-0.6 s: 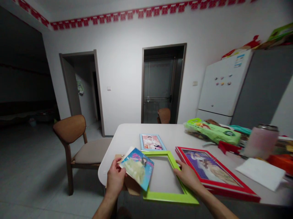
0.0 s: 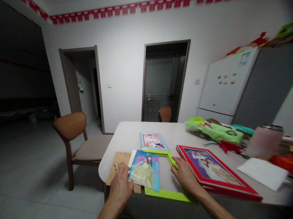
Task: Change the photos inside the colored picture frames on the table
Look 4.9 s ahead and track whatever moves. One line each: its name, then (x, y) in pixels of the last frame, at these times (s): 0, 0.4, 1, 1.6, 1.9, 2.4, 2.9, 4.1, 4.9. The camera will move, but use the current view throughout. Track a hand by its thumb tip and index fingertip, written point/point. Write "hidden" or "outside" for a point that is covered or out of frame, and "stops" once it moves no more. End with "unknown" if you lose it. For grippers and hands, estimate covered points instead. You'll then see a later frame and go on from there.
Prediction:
brown backing board with stand: (120, 169) (120, 169) (120, 169) (120, 169) (120, 169) (120, 169) (123, 169) (161, 170) (162, 172)
blue photo of a woman with beige backing sheet: (145, 170) (144, 167) (153, 160) (165, 170) (162, 170) (159, 171) (162, 173) hidden hidden
left hand: (129, 180)/(131, 169) (140, 185)/(145, 169) (145, 161)/(148, 158) (154, 190)/(149, 172) (155, 192)/(150, 174) (157, 192)/(156, 185) (116, 189)/(118, 170) (168, 200)/(161, 185) (166, 201)/(159, 178)
right hand: (173, 166)/(171, 157) (155, 166)/(151, 158) (162, 158)/(160, 154) (171, 160)/(164, 158) (167, 159)/(167, 161) (161, 164)/(160, 159) (127, 181)/(129, 172) (174, 180)/(167, 173) (176, 170)/(171, 166)

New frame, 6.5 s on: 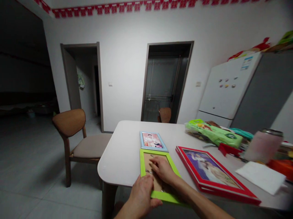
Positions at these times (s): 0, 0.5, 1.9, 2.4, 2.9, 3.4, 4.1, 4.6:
green picture frame: (160, 175) (161, 177) (210, 165) (211, 168) stops
light blue picture frame: (153, 141) (153, 141) (153, 141) (154, 140) (158, 164) (159, 147) (151, 170) (151, 169)
pink portrait photo with beige backing sheet: (153, 141) (153, 141) (153, 141) (154, 140) (158, 162) (156, 143) hidden hidden
left hand: (160, 207)/(155, 185) (163, 214)/(157, 183) (204, 180)/(201, 168) (161, 173)/(159, 162) (168, 195)/(166, 173) (160, 166)/(157, 154) (143, 189)/(138, 175) (150, 194)/(149, 181)
right hand: (153, 163)/(149, 162) (154, 153)/(155, 156) (230, 166)/(225, 162) (156, 154)/(153, 146) (175, 179)/(166, 172) (170, 162)/(166, 154) (159, 181)/(152, 172) (153, 180)/(151, 180)

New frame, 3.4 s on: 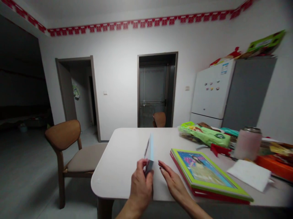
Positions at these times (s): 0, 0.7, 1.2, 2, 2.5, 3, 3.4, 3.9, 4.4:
light blue picture frame: (150, 155) (145, 179) (145, 178) (147, 180) (147, 180) (145, 180) (146, 187) (149, 176) (154, 177)
brown backing board with stand: hidden (145, 177) (144, 175) (148, 179) (148, 179) (144, 177) (145, 170) (118, 177) (117, 179)
pink portrait photo with beige backing sheet: (147, 150) hidden hidden hidden hidden hidden hidden (148, 175) (152, 175)
left hand: (151, 174)/(148, 161) (138, 201)/(133, 185) (144, 205)/(143, 191) (145, 206)/(142, 189) (144, 206)/(142, 188) (144, 207)/(142, 188) (141, 188)/(137, 173) (108, 178)/(109, 171) (122, 181)/(121, 169)
right hand: (162, 169)/(158, 161) (153, 190)/(146, 181) (147, 190)/(145, 190) (154, 174)/(150, 172) (148, 165)/(145, 166) (148, 175)/(147, 170) (152, 174)/(149, 169) (161, 173)/(162, 166) (165, 170)/(160, 167)

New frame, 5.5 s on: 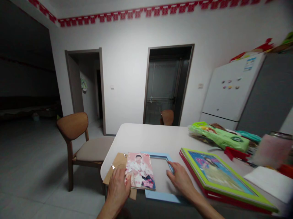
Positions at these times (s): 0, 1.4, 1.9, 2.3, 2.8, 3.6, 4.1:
brown backing board with stand: (119, 170) (119, 170) (124, 171) (128, 169) (159, 172) (159, 173) (159, 170)
pink portrait photo with beige backing sheet: (140, 171) (161, 172) (162, 173) (162, 173) hidden hidden hidden
left hand: (128, 178)/(129, 171) (160, 197)/(161, 186) (119, 196)/(125, 172) (121, 187)/(123, 170) (158, 190)/(157, 178) (162, 201)/(157, 180) (161, 201)/(155, 178)
right hand: (168, 170)/(166, 162) (168, 165)/(166, 165) (140, 174)/(140, 166) (135, 183)/(131, 168) (174, 186)/(166, 176) (170, 170)/(167, 172) (166, 190)/(159, 187)

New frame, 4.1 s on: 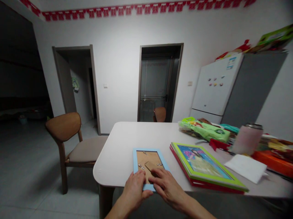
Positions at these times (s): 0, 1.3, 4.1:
green picture frame: (202, 164) (202, 164) (148, 147)
light blue picture frame: (151, 168) (148, 175) (147, 136)
brown backing board with stand: (150, 165) (149, 175) hidden
red picture frame: (198, 182) (198, 182) (148, 149)
left hand: (152, 194)/(147, 173) (151, 206)/(147, 180) (137, 138)/(134, 138)
right hand: (156, 183)/(150, 181) (144, 155)/(145, 158) (157, 135)/(158, 134)

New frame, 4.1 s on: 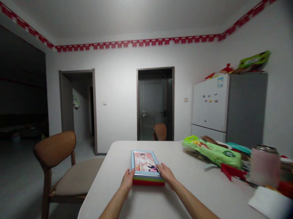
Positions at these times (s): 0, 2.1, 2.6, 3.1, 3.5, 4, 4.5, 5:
green picture frame: (148, 178) (146, 167) stops
light blue picture frame: (146, 164) (143, 186) outside outside outside outside outside outside
pink portrait photo with beige backing sheet: (146, 164) (145, 181) hidden hidden hidden hidden hidden hidden
red picture frame: (148, 182) (144, 189) stops
left hand: (135, 167)/(131, 166) (147, 187)/(146, 180) unknown
right hand: (158, 162)/(159, 159) (147, 184)/(144, 170) outside/(167, 214) outside/(174, 211) outside/(174, 212) (170, 215)/(165, 211) outside (144, 204)/(145, 209)

